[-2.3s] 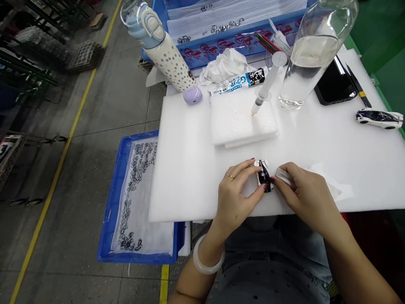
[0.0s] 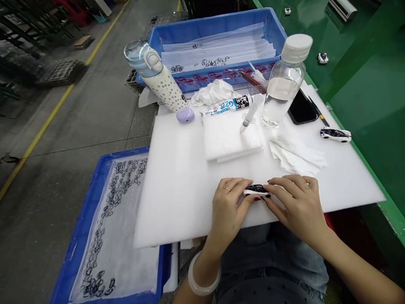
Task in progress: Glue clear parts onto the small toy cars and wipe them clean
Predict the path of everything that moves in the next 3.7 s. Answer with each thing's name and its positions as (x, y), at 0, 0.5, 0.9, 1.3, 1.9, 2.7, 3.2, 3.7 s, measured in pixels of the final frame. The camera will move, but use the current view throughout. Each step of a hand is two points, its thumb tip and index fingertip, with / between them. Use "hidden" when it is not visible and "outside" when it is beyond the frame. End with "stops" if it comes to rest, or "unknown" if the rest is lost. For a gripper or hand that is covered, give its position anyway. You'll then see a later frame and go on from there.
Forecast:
white and black toy car: (256, 191) (299, 179) (369, 183) outside outside hidden hidden hidden
white and black toy car: (335, 134) (335, 134) (335, 134) (338, 139) (265, 198) (270, 189) stops
plastic glue syringe: (251, 113) (251, 113) (251, 113) (251, 113) (247, 134) (342, 185) (330, 185) (334, 188)
left hand: (256, 192)/(255, 183) (248, 193)/(244, 174) (251, 194)/(256, 188) (250, 197)/(254, 185) (259, 215)/(271, 188) (273, 197)/(270, 180) stops
right hand: (267, 195)/(266, 189) (295, 181)/(300, 160) (393, 155)/(394, 151) (335, 146)/(338, 132) (243, 137)/(240, 138) outside/(327, 204) (404, 174)/(321, 199) (402, 180)/(320, 199)

